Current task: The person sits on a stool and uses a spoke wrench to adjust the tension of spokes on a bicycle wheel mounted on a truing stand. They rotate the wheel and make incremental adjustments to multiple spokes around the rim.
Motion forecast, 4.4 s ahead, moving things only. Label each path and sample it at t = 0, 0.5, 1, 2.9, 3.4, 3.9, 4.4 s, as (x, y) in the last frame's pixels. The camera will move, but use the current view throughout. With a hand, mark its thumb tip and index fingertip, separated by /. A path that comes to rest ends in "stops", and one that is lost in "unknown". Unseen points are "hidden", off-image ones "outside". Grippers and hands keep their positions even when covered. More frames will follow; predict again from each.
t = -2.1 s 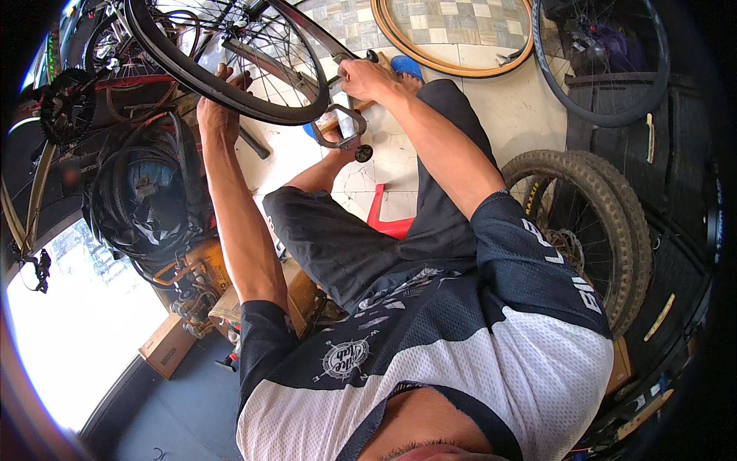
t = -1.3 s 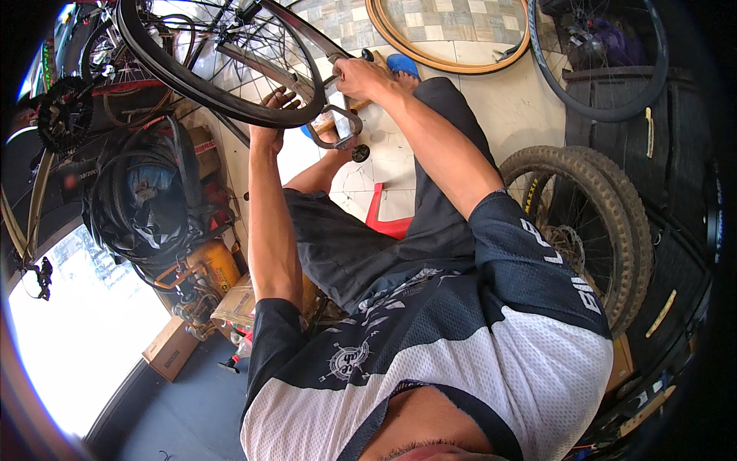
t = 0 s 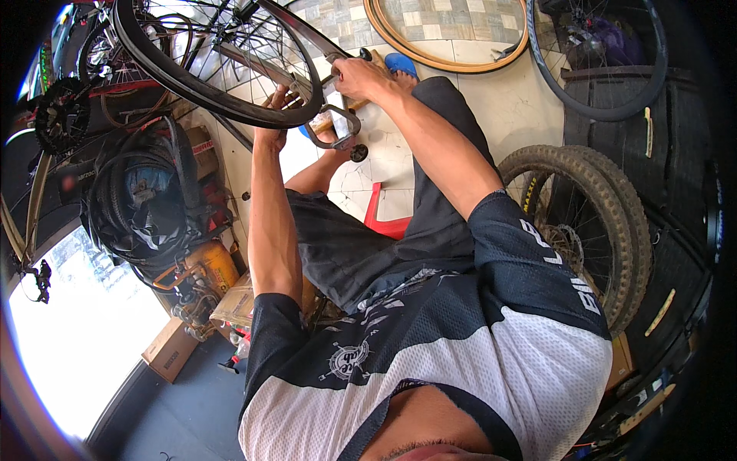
left hand: (280, 86)/(291, 88) (286, 84)/(294, 87) (279, 90)/(288, 91) (160, 57)/(164, 37) (232, 88)/(245, 86) (256, 92)/(267, 92) (257, 92)/(267, 92)

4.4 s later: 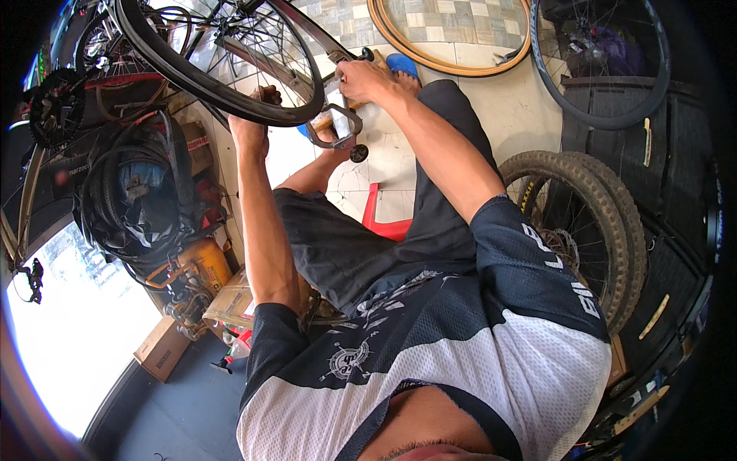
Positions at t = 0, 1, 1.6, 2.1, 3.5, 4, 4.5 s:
black bicycle wheel: (221, 39) (225, 58) stops
red spoke wrench: (342, 78) (312, 87) (311, 91) (308, 89) (318, 89) stops
left hand: (259, 89)/(269, 89) (297, 84)/(297, 87) (305, 91)/(307, 97) (304, 86)/(300, 97) (300, 79)/(305, 82) (303, 83)/(307, 93) (316, 103)/(311, 90)
right hand: (343, 84)/(341, 75) (311, 94)/(320, 88) (308, 98)/(313, 91) (302, 101)/(299, 79) (314, 86)/(311, 86) (310, 94)/(308, 82) (308, 101)/(320, 84)

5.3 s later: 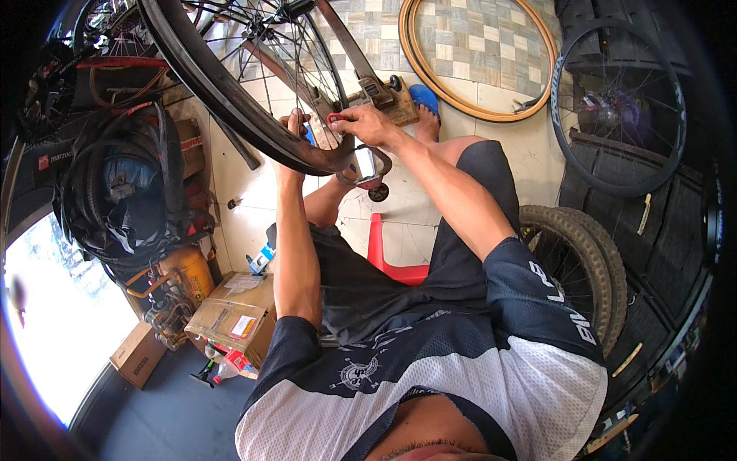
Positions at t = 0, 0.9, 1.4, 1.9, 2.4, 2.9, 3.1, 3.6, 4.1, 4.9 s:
red spoke wrench: (334, 119) (344, 119) (338, 120) (343, 118) (340, 111) (333, 119) (331, 119) (348, 97) (342, 105) (337, 119)
left hand: (298, 110)/(306, 120) (330, 114)/(326, 119) (334, 111)/(328, 123) (344, 119)/(335, 121) (339, 117)/(333, 122) (315, 105)/(321, 120) (299, 99)/(317, 108) (320, 92)/(332, 95) (311, 93)/(326, 97) (330, 111)/(326, 120)
right hand: (331, 127)/(334, 126) (337, 121)/(333, 119) (340, 123)/(335, 113) (338, 129)/(337, 102) (337, 128)/(336, 100) (335, 126)/(333, 106) (332, 122)/(328, 116) (348, 99)/(351, 97) (344, 108)/(352, 104) (337, 124)/(340, 119)

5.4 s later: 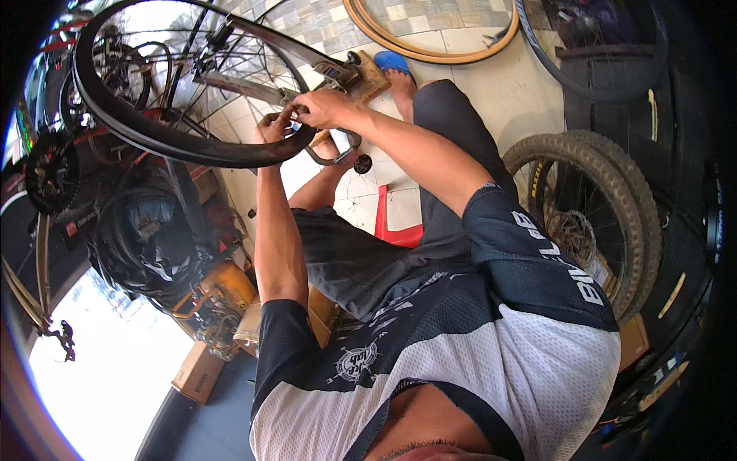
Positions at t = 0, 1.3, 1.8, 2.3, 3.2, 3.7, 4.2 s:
black bicycle wheel: (196, 76) (200, 73) (199, 73) (191, 80) (197, 89) stops
red spoke wrench: (297, 111) (292, 91) (297, 90) (303, 97) (298, 104) (298, 106) (296, 111)
left hand: (286, 108)/(286, 115) (153, 114)/(155, 113) (223, 135)/(215, 133) (152, 116)/(157, 114) (256, 109)/(270, 102) (274, 106)/(277, 101) (273, 109)/(278, 103)
right hand: (299, 118)/(296, 110) (292, 97)/(297, 94) (297, 96)/(304, 91) (301, 104)/(308, 100) (292, 112)/(303, 107) stops

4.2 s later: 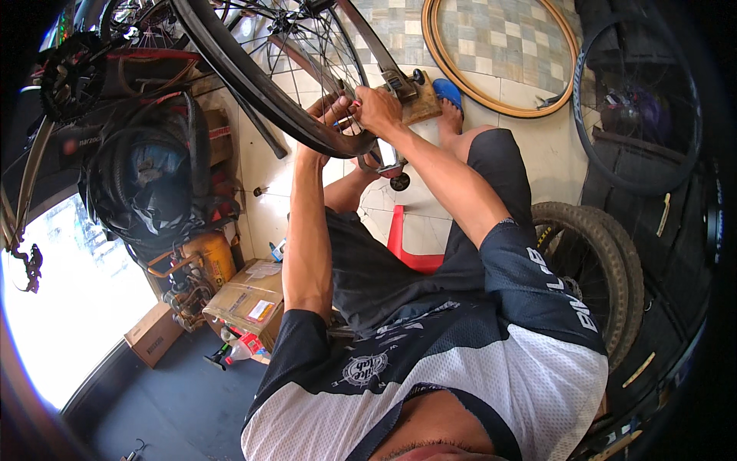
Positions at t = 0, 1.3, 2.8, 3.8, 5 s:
black bicycle wheel: (274, 50) (277, 52) (275, 48) (272, 31) (273, 27)
left hand: (343, 98)/(345, 93) (343, 96)/(344, 92) (351, 97)/(348, 90) (353, 108)/(345, 112) (350, 95)/(342, 109)
right hand: (356, 106)/(363, 103) (355, 103)/(356, 115) (357, 109)/(351, 111) (356, 117)/(361, 106) (343, 118)/(354, 108)

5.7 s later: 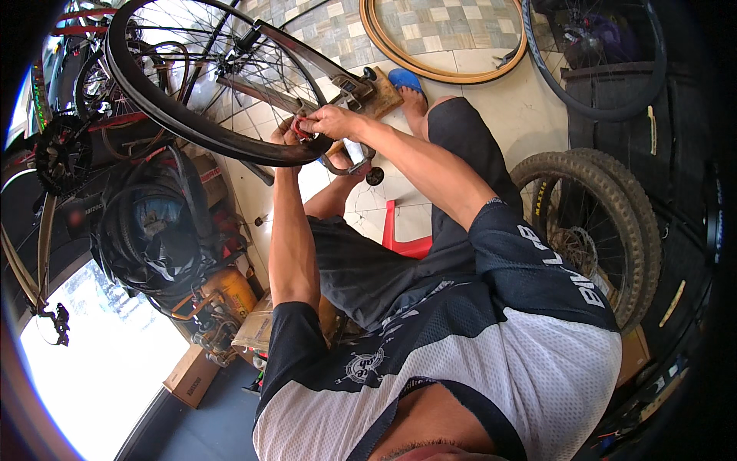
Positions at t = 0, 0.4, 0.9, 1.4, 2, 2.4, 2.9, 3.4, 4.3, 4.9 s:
black bicycle wheel: (219, 73) (218, 75) (221, 77) (220, 78) (220, 77) (215, 81) (225, 80) (262, 84) (289, 78) (287, 78)
red spoke wrench: (301, 127) (314, 118) (312, 120) (314, 118) (308, 117) (310, 117) (320, 113) (324, 85) (361, 80) (362, 79)
left hand: (295, 117)/(300, 116) (297, 116)/(301, 119) (300, 118)/(308, 119) (304, 119)/(306, 126) (306, 116)/(303, 127) (307, 117)/(299, 134) (310, 109)/(308, 126) (288, 105)/(298, 103) (295, 102)/(303, 98) (286, 105)/(303, 110)
right hand: (296, 127)/(298, 135) (310, 123)/(322, 118) (307, 132)/(316, 121) (311, 128)/(313, 119) (307, 126)/(304, 106) (310, 124)/(306, 119) (314, 123)/(312, 118) (324, 84)/(323, 81) (359, 75)/(354, 71) (358, 73)/(355, 71)

